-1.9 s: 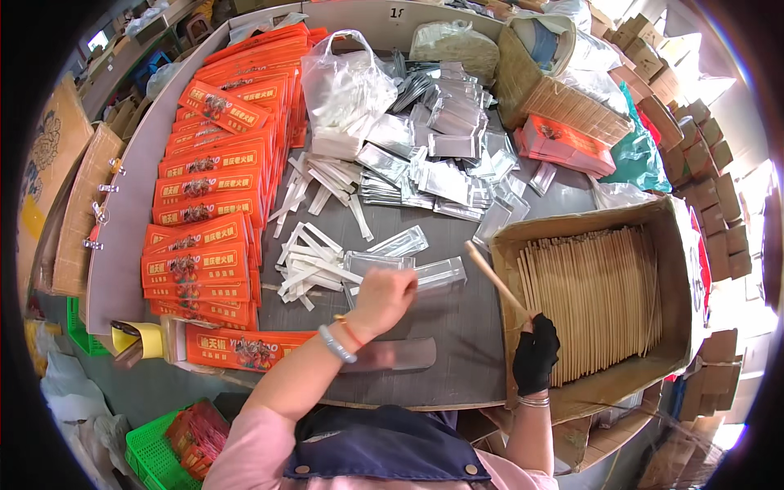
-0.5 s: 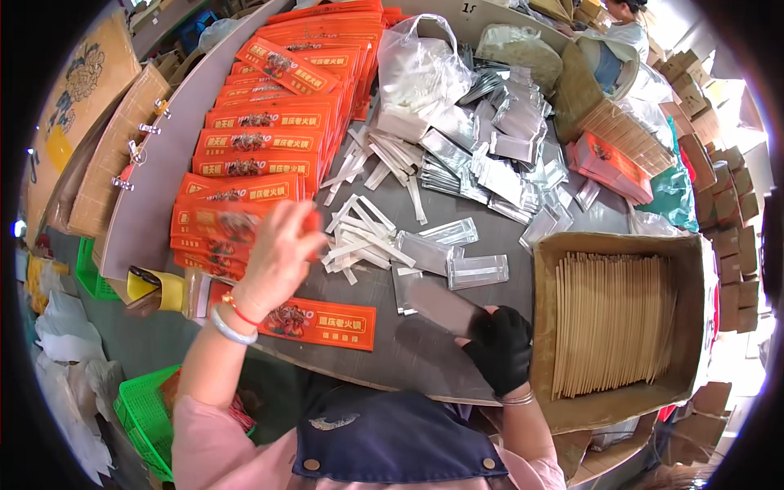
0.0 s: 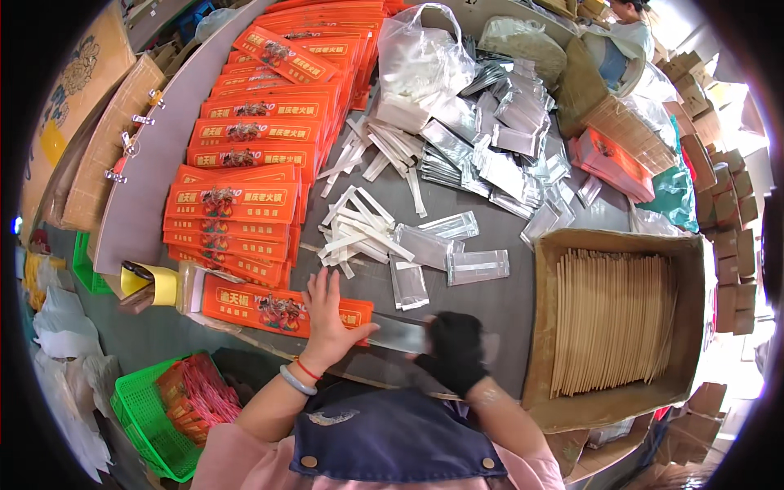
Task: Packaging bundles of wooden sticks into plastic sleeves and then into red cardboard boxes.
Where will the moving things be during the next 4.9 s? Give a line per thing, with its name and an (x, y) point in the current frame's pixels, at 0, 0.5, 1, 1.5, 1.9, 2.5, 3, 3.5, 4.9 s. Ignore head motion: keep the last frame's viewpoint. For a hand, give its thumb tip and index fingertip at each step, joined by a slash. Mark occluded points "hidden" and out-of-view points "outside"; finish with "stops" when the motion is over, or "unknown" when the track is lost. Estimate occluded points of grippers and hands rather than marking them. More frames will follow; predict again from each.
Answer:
flat metal guide blade: (410, 336) (423, 332) (423, 332) (423, 332) (423, 332) (447, 307) (415, 339) (420, 332) (420, 332)
red printed sleeve: (285, 311) (285, 311) (285, 311) (290, 311) (301, 318) (229, 209) stops
pair of wooden chopsticks: hidden hidden (553, 302) (444, 338) (420, 325) hidden hidden hidden hidden
silver wipe packet: (426, 246) (426, 246) (431, 252) (413, 332) (417, 330) hidden hidden hidden hidden
silver wipe packet: hidden hidden hidden (424, 244) (424, 244) (424, 244) (424, 244) (424, 244) (424, 333)
left hand: (371, 327)/(336, 276) (382, 245)/(383, 241) (409, 260)/(415, 241) (373, 347)/(375, 312) (386, 346)/(397, 306) (316, 258)/(312, 234) (377, 329)/(342, 277) (364, 242)/(366, 240) (400, 343)/(407, 318)
right hand: (406, 358)/(422, 324) (548, 340)/(560, 335) (552, 345)/(555, 345) (480, 349)/(479, 334) (443, 339)/(449, 327) (450, 342)/(476, 312) (417, 361)/(428, 322) (539, 333)/(555, 327) (549, 345)/(555, 343)

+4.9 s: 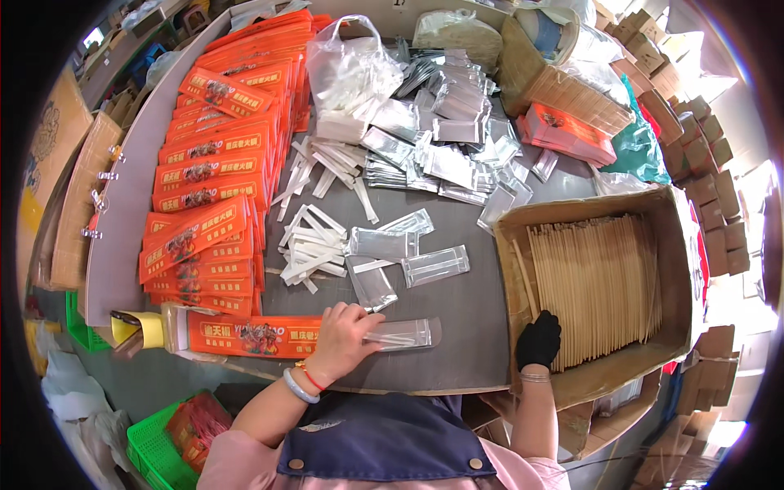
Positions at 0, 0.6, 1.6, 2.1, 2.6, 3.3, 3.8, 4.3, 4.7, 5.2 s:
flat metal guide blade: (402, 333) (402, 333) (406, 331) (378, 335) (394, 334) (394, 334) (394, 334) (389, 341) (409, 316) (373, 339)
red printed sleeve: (270, 337) (276, 339) (198, 219) (198, 219) (198, 219) (198, 219) (198, 219) (198, 219) hidden hidden
red printed sleeve: hidden hidden (267, 336) (263, 336) (265, 336) (265, 336) (275, 338) (272, 341) (193, 234) (193, 234)
pair of wooden chopsticks: (526, 282) (389, 329) hidden hidden hidden hidden hidden hidden hidden hidden
pair of wooden chopsticks: hidden hidden hidden hidden hidden (484, 287) (386, 331) hidden hidden hidden
silver wipe packet: (380, 244) (380, 244) (380, 244) (380, 244) (380, 244) (392, 315) (387, 337) hidden hidden hidden
left hand: (377, 349)/(378, 323) (363, 359)/(362, 320) (352, 338)/(307, 296) (337, 314)/(314, 280) (355, 260)/(354, 256) (380, 319)/(373, 308) (365, 359)/(363, 319) (360, 352)/(374, 340) (308, 305)/(286, 271) (352, 337)/(317, 295)
right hand: (532, 326)/(539, 322) (426, 332)/(422, 319) (422, 353)/(432, 315) (391, 348)/(397, 315) (535, 327)/(545, 319) (520, 318)/(519, 310) (430, 331)/(430, 324) (393, 359)/(395, 321) (431, 344)/(446, 310) (380, 361)/(385, 323)

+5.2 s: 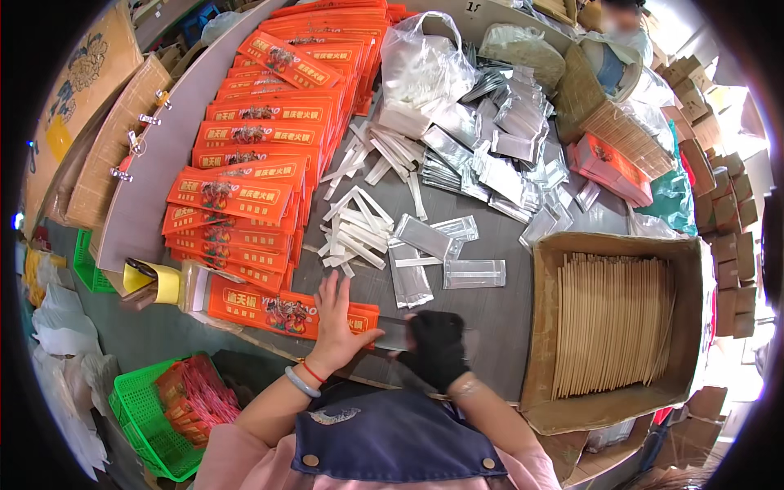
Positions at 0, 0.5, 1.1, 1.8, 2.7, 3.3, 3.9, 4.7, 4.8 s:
flat metal guide blade: (398, 334) (418, 336) (418, 336) (418, 336) (418, 336) (442, 314) (429, 337) (422, 339) (422, 339)
red printed sleeve: (292, 314) (292, 314) (292, 314) (292, 314) (307, 318) (229, 193) (235, 183) stops
silver wipe packet: (424, 238) (424, 238) (424, 238) (445, 253) hidden hidden hidden hidden hidden
left hand: (376, 329)/(350, 280) (359, 255)/(359, 252) (385, 272)/(381, 268) (426, 270)/(422, 262) (390, 343)/(406, 308) (311, 250)/(307, 230) (375, 334)/(344, 285) (415, 263)/(413, 261) (432, 269)/(432, 263)
right hand: (400, 357)/(413, 320) (553, 344)/(566, 342) (551, 350)/(558, 346) (555, 348)/(558, 347) (399, 349)/(409, 325) (460, 347)/(487, 320) (448, 364)/(467, 331) (555, 347)/(564, 350) (552, 348)/(560, 350)

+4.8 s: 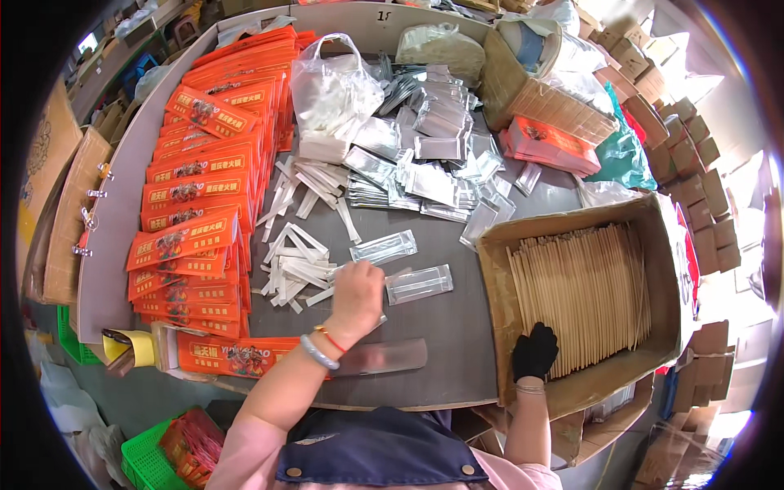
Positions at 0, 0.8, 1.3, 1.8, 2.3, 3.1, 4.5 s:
red printed sleeve: (252, 358) (254, 358) (274, 357) (260, 364) (178, 223) stops
pair of wooden chopsticks: hidden (420, 357) (369, 350) hidden hidden hidden hidden
left hand: (378, 287)/(377, 282) (343, 378)/(337, 346) (355, 372)/(354, 333) (343, 371)/(355, 354) (336, 355)/(297, 313) (327, 299)/(325, 289) (353, 380)/(350, 341)
right hand: (524, 336)/(533, 336) (441, 358)/(436, 348) (377, 364)/(380, 349) (376, 373)/(379, 335) (406, 366)/(422, 331) (500, 330)/(518, 319) (426, 350)/(428, 342)

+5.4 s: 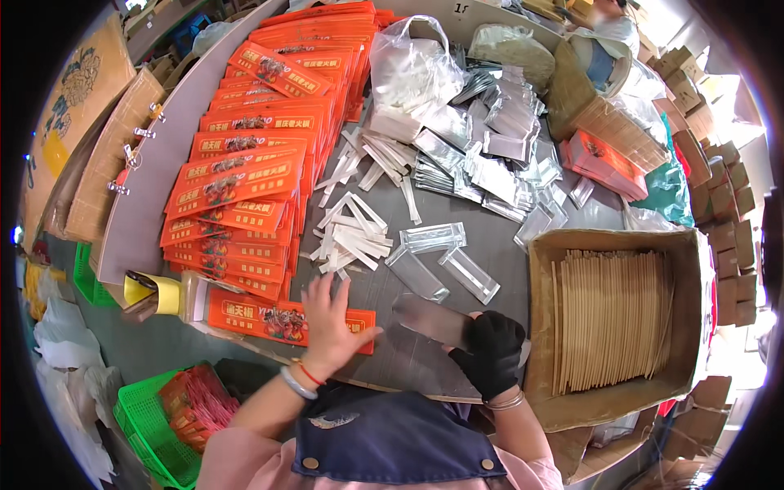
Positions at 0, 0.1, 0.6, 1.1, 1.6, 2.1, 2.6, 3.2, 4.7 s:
flat metal guide blade: (436, 321) (428, 329) (413, 338) (454, 336) (454, 336) (454, 336) (454, 336) (453, 300) (422, 339)
red printed sleeve: (289, 321) (289, 321) (293, 318) (292, 320) (292, 320) (296, 320) (308, 322) (242, 184) (240, 184)
pair of wooden chopsticks: hidden hidden hidden hidden (546, 306) (455, 343) (414, 331) hidden hidden
silver wipe packet: (432, 238) (432, 238) (432, 238) (432, 238) (443, 238) (422, 339) (414, 335) hidden hidden
left hand: (360, 313)/(339, 267) (378, 334)/(347, 285) (373, 326)/(354, 283) (391, 259)/(389, 257) (426, 242)/(421, 236) (383, 351)/(388, 318) (392, 352)/(403, 313) (299, 233)/(307, 219) (381, 246)/(380, 241)
right hand: (454, 348)/(478, 318) (449, 356)/(469, 323) (390, 357)/(401, 318) (561, 349)/(567, 348) (547, 348)/(553, 347) (487, 351)/(483, 340) (421, 347)/(426, 333) (460, 340)/(485, 311) (554, 347)/(560, 347)

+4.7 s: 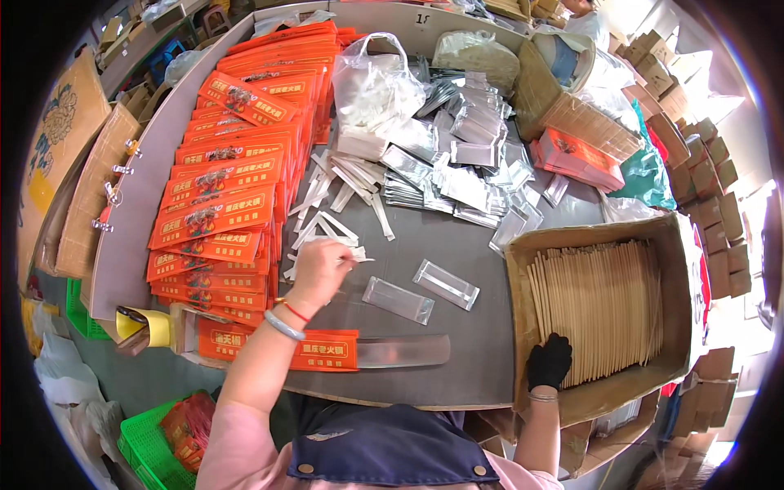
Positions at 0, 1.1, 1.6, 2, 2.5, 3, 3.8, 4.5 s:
flat metal guide blade: (403, 352) (403, 352) (403, 352) (431, 318) (409, 360) (385, 365) (401, 368) (401, 368)
red printed sleeve: (277, 345) (280, 349) (290, 348) (209, 228) (207, 205) stops
pair of wooden chopsticks: hidden hidden hidden hidden hidden hidden (534, 306) (418, 369)
silver wipe packet: (446, 284) (402, 353) hidden hidden hidden hidden hidden hidden
silver wipe packet: (398, 300) (398, 300) (398, 300) (398, 300) (398, 300) (398, 300) (399, 308) (399, 367)
left hand: (353, 266)/(352, 261) (371, 379)/(370, 339) (379, 365)/(390, 336) (271, 267)/(268, 249) (362, 365)/(331, 319) (354, 350)/(334, 312) (387, 307)/(384, 293) (370, 388)/(373, 351)
right hand: (541, 345)/(548, 344) (439, 359)/(436, 351) (391, 367)/(402, 335) (440, 352)/(461, 321) (428, 381)/(442, 347) (380, 379)/(389, 341) (539, 351)/(547, 347) (435, 375)/(432, 363)

